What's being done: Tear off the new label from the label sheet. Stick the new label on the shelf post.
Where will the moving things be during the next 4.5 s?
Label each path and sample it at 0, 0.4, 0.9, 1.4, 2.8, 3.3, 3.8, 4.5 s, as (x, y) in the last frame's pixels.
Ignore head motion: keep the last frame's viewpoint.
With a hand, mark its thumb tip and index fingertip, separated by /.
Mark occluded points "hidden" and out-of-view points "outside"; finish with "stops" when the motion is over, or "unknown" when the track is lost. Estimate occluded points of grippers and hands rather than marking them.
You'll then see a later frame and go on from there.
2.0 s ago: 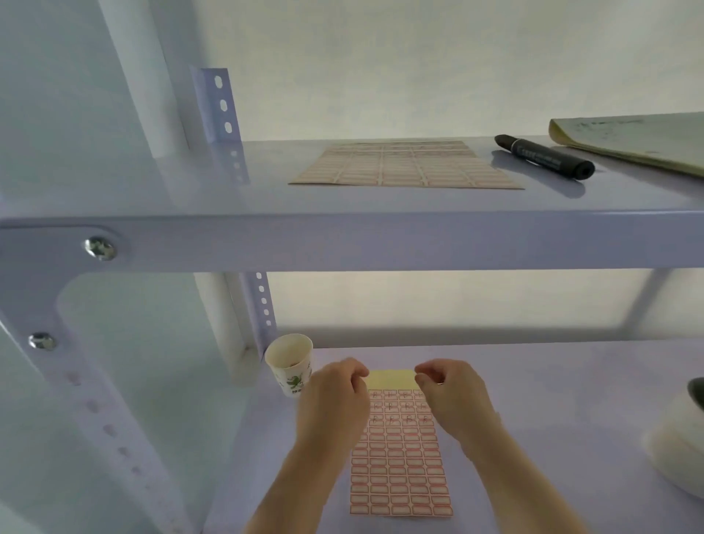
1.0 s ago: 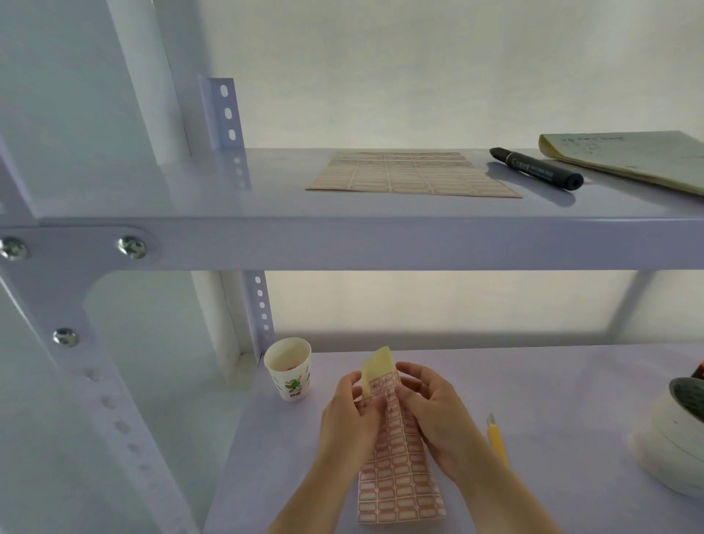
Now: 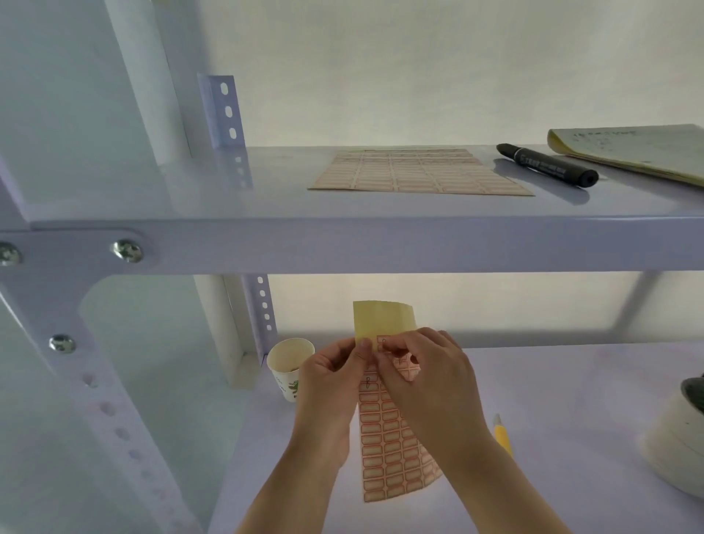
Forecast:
sheet of red-bordered labels with yellow backing: (388, 404) (389, 404) (395, 404) (408, 413) (391, 465) stops
small red-bordered label: hidden (378, 349) (384, 352) (402, 354) (378, 362) (351, 390) (318, 456) (64, 466)
left hand: (365, 341)/(379, 342) (368, 346)/(389, 345) (371, 345)/(390, 346) (368, 362)/(380, 367) (367, 359)/(378, 359) (335, 382)/(346, 388) (301, 453)/(314, 454) (66, 450)/(55, 475)
right hand: (379, 349)/(382, 350) (384, 351)/(385, 356) (389, 344)/(388, 356) (404, 347)/(407, 365) (392, 367)/(376, 361) (365, 388)/(352, 400) (343, 447)/(319, 466) (89, 460)/(50, 476)

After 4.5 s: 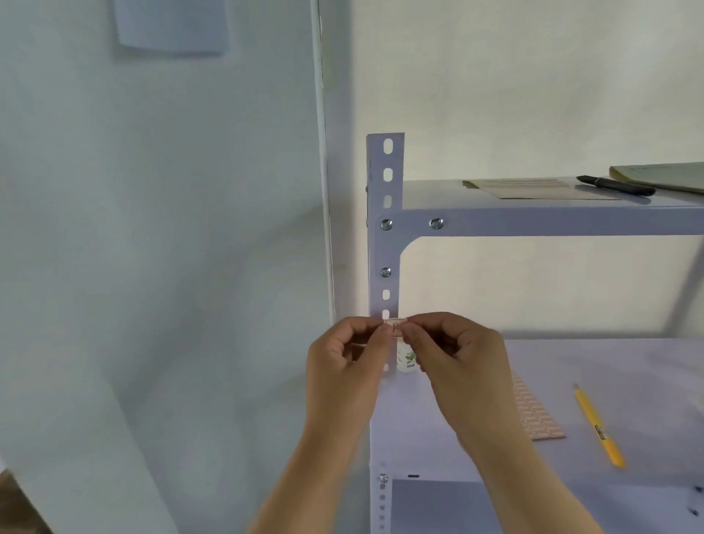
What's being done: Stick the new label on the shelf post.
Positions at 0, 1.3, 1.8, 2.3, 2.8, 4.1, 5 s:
small red-bordered label: (396, 327) (385, 303) stops
left hand: (385, 326)/(394, 330) (374, 309)/(378, 306) (376, 309)/(381, 307) (376, 311)/(378, 308) (377, 304)/(370, 286) (376, 300)/(368, 298) (379, 303)/(368, 298)
right hand: (409, 324)/(399, 327) (388, 304)/(404, 295) (384, 302)/(402, 298) (387, 304)/(394, 301) (391, 308)/(396, 296) (391, 301)/(392, 301) (392, 301)/(390, 301)

